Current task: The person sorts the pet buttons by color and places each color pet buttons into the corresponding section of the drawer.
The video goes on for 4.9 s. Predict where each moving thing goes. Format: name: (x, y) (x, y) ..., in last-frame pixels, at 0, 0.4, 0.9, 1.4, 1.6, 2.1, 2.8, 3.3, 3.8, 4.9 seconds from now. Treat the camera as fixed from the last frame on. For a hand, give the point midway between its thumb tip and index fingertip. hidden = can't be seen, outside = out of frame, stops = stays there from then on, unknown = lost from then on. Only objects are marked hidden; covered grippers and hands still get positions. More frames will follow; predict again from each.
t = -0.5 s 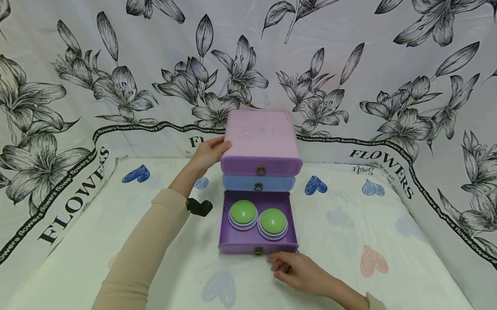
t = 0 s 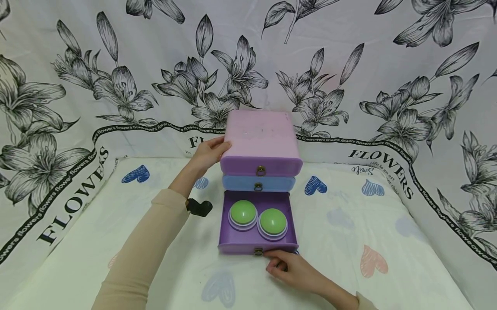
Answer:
purple plastic drawer: (257, 236) (257, 236) (257, 236) (257, 236) (257, 234) (257, 224) (258, 211) (257, 205) (256, 198) hidden
right hand: (260, 266) (257, 269) (249, 265) (248, 261) (248, 259) (249, 244) (248, 226) (248, 217) (249, 209) unknown

